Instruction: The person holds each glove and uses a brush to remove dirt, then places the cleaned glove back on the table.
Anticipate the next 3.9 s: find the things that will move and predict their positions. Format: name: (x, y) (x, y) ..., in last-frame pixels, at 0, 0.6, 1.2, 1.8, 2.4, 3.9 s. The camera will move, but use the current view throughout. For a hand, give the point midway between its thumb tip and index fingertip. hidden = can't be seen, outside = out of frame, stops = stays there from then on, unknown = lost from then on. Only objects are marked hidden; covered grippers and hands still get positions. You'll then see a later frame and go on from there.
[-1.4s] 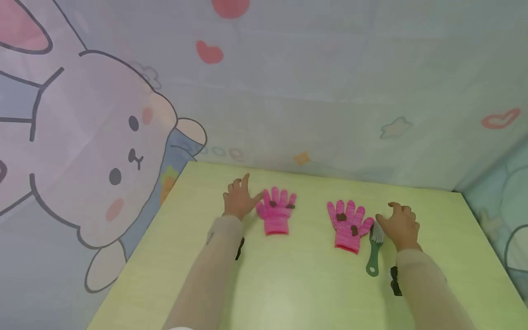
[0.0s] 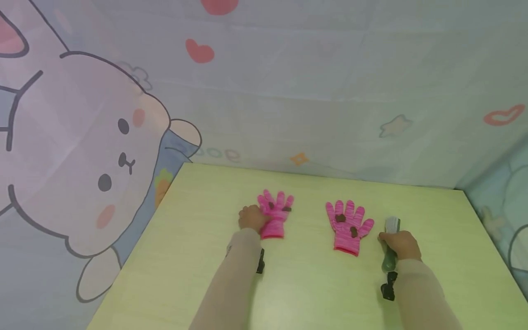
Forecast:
pink knit glove: (275, 214) (270, 214) (272, 219) (279, 216) (284, 222) (282, 224)
green cleaning brush: (390, 243) (402, 241) (392, 222) (332, 201) (302, 208) (302, 214)
left hand: (264, 214) (262, 205) (264, 206) (275, 202) (280, 204) (278, 207)
right hand: (379, 234) (388, 233) (379, 217) (327, 199) (298, 206) (298, 212)

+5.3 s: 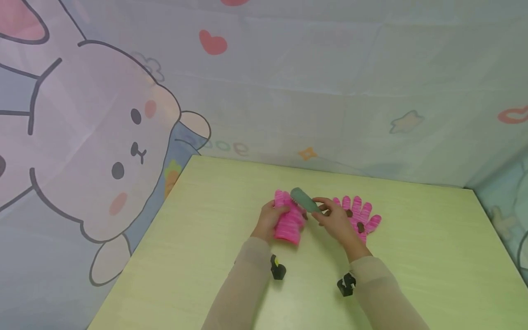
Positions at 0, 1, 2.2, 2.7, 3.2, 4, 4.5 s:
pink knit glove: (289, 219) (288, 218) (287, 219) (288, 221) (289, 222) (289, 226) (283, 228)
green cleaning brush: (309, 204) (309, 210) (309, 209) (312, 211) (312, 214) (321, 214) (333, 213)
left hand: (285, 202) (283, 200) (284, 203) (284, 206) (283, 208) (281, 212) (278, 213)
right hand: (308, 204) (308, 208) (309, 208) (310, 211) (310, 213) (319, 213) (327, 210)

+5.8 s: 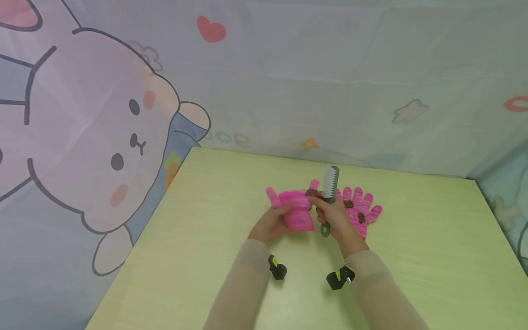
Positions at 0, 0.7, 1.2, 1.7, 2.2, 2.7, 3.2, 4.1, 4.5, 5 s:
pink knit glove: (296, 208) (292, 211) (289, 212) (288, 212) (287, 212) (290, 213) (292, 212) (286, 210) stops
green cleaning brush: (328, 199) (332, 207) (323, 203) (314, 206) (316, 207) (317, 204) (322, 199) (316, 211) stops
left hand: (294, 198) (288, 200) (287, 203) (284, 202) (282, 202) (284, 202) (293, 202) (281, 199) stops
right hand: (308, 195) (314, 201) (317, 203) (312, 207) (314, 209) (313, 205) (316, 200) (315, 212) stops

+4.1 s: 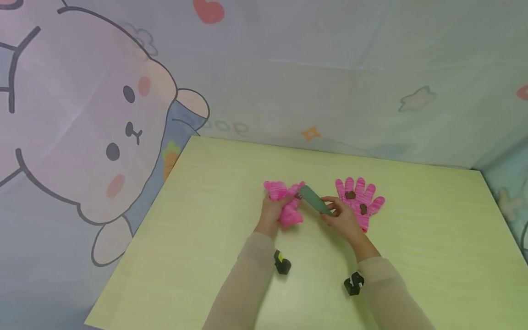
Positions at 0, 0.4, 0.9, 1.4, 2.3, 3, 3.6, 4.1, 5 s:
pink knit glove: (287, 202) (287, 202) (288, 203) (289, 205) (291, 202) (292, 195) (290, 201) (280, 196) (327, 201)
green cleaning brush: (318, 203) (316, 205) (316, 203) (316, 204) (322, 201) (317, 195) (321, 201) (325, 198) (344, 188)
left hand: (282, 191) (280, 192) (280, 193) (283, 194) (282, 191) (285, 185) (280, 192) (273, 187) (296, 191)
right hand: (316, 204) (314, 206) (315, 206) (315, 205) (320, 203) (317, 197) (320, 203) (324, 201) (325, 188)

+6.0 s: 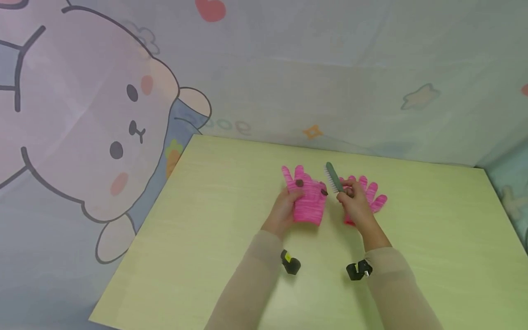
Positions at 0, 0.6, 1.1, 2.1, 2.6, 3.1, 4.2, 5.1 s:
pink knit glove: (307, 198) (305, 204) (305, 208) stops
green cleaning brush: (338, 186) (317, 189) stops
left hand: (299, 184) (300, 191) stops
right hand: (334, 187) (314, 192) stops

